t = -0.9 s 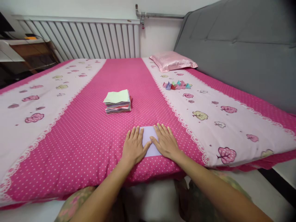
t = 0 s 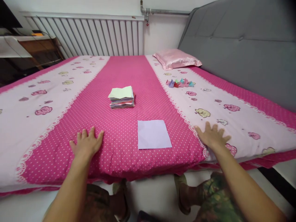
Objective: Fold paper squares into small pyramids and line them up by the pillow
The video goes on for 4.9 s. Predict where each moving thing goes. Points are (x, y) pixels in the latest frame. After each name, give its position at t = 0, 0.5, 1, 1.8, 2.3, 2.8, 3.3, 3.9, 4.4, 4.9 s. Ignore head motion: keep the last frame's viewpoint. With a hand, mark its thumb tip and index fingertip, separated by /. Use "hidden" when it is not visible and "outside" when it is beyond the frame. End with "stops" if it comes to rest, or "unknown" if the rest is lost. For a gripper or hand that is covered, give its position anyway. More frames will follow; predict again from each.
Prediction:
lavender paper square: (154, 134) (154, 134) (154, 134) (154, 134) (154, 134) (154, 134) (153, 134) (155, 133) (153, 124) (150, 126)
left hand: (104, 131)/(93, 128) (117, 128)/(105, 120) (131, 132)/(133, 123) (140, 132)/(144, 124) (151, 139)/(150, 128) (141, 133)/(140, 125) (135, 136)/(141, 128) (142, 135)/(145, 131) (143, 132)/(143, 130) (146, 129)/(143, 128)
right hand: (196, 125)/(208, 123) (190, 115)/(195, 108) (205, 115)/(209, 113) (185, 120)/(189, 108) (146, 136)/(147, 125) (162, 127)/(162, 120) (172, 134)/(165, 123) (165, 133)/(162, 129) (162, 130)/(162, 128) (157, 129)/(157, 130)

